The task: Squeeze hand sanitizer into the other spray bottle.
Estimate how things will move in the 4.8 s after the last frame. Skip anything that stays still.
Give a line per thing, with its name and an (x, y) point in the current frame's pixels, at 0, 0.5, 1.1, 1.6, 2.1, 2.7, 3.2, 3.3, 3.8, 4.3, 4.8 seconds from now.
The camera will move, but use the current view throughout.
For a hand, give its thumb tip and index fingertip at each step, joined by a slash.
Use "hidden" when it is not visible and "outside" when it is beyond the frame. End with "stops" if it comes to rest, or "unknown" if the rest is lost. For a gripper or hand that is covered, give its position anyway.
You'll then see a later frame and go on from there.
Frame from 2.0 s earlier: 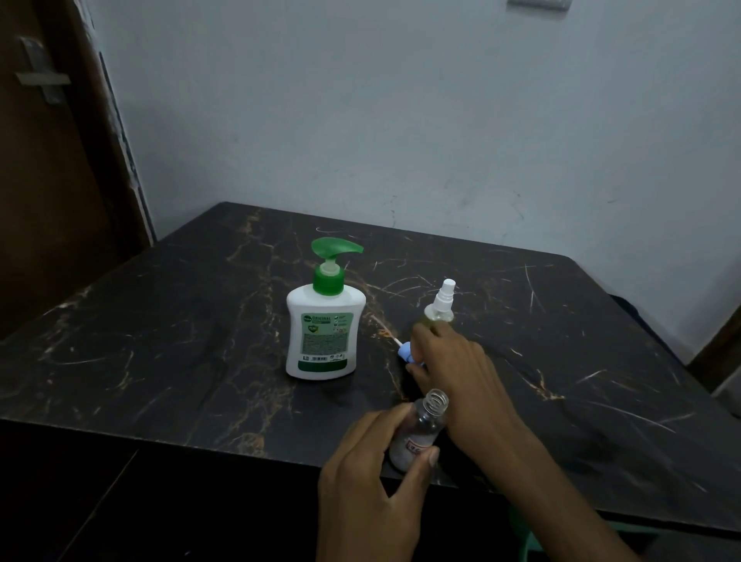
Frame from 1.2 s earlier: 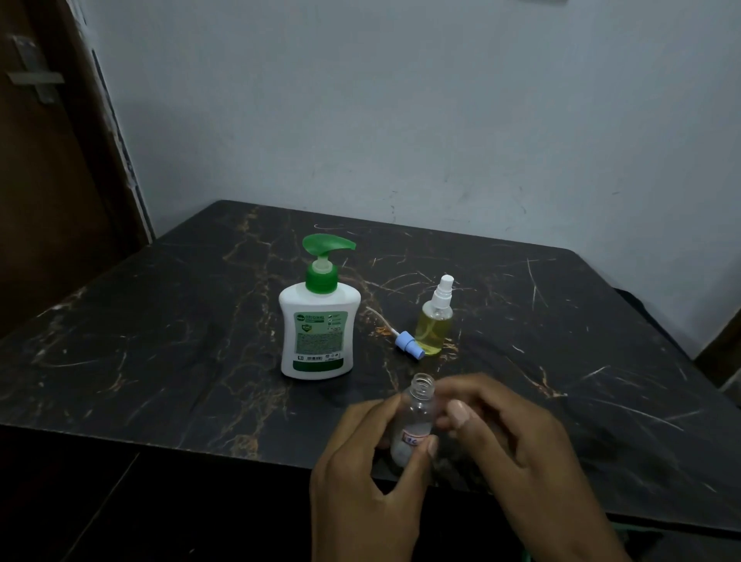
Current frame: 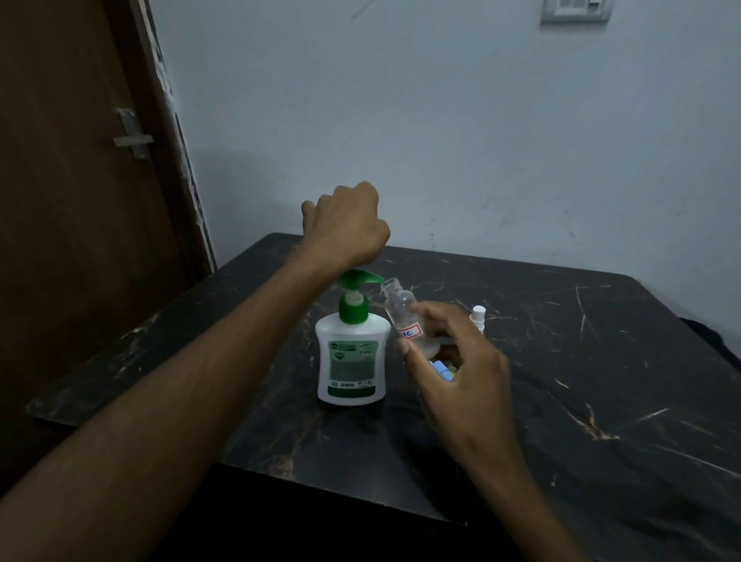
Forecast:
left hand: (362, 222)/(368, 222) (358, 226)/(363, 231) (360, 221)/(369, 230) (364, 220)/(373, 231) (367, 222)/(377, 231) (372, 224)/(381, 228) (370, 220)/(380, 227) (372, 222)/(381, 230) (378, 228)/(389, 237) (374, 225)/(384, 236) (373, 222)/(383, 229)
right hand: (404, 339)/(412, 315) (408, 333)/(412, 295) (412, 355)/(429, 318) (420, 358)/(439, 310) (421, 355)/(434, 322) (421, 356)/(430, 324) (420, 358)/(429, 330) (422, 357)/(428, 331) stops

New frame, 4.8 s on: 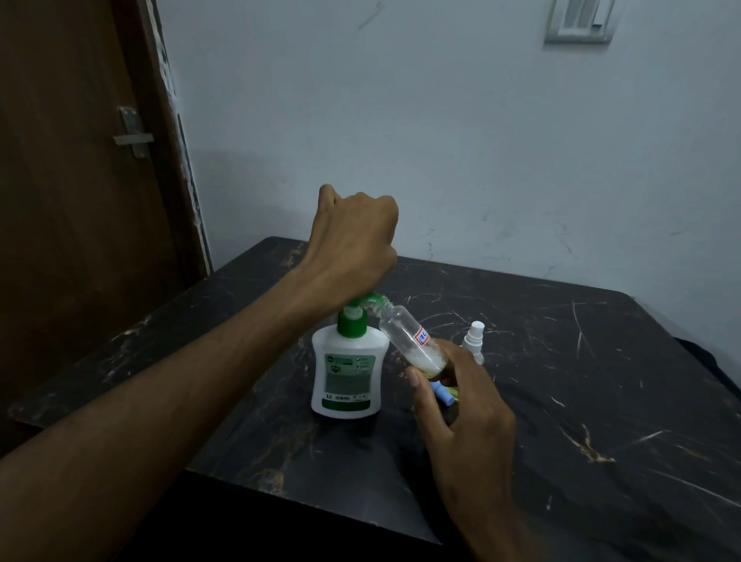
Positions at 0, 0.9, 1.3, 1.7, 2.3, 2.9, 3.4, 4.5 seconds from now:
left hand: (374, 232)/(384, 240) (376, 239)/(385, 245) (377, 240)/(386, 247) (375, 241)/(385, 247) (372, 237)/(384, 242) (376, 239)/(388, 247) (376, 239)/(390, 248) (380, 242)/(395, 252)
right hand: (419, 372)/(424, 351) (427, 368)/(446, 327) (428, 373)/(439, 333) stops

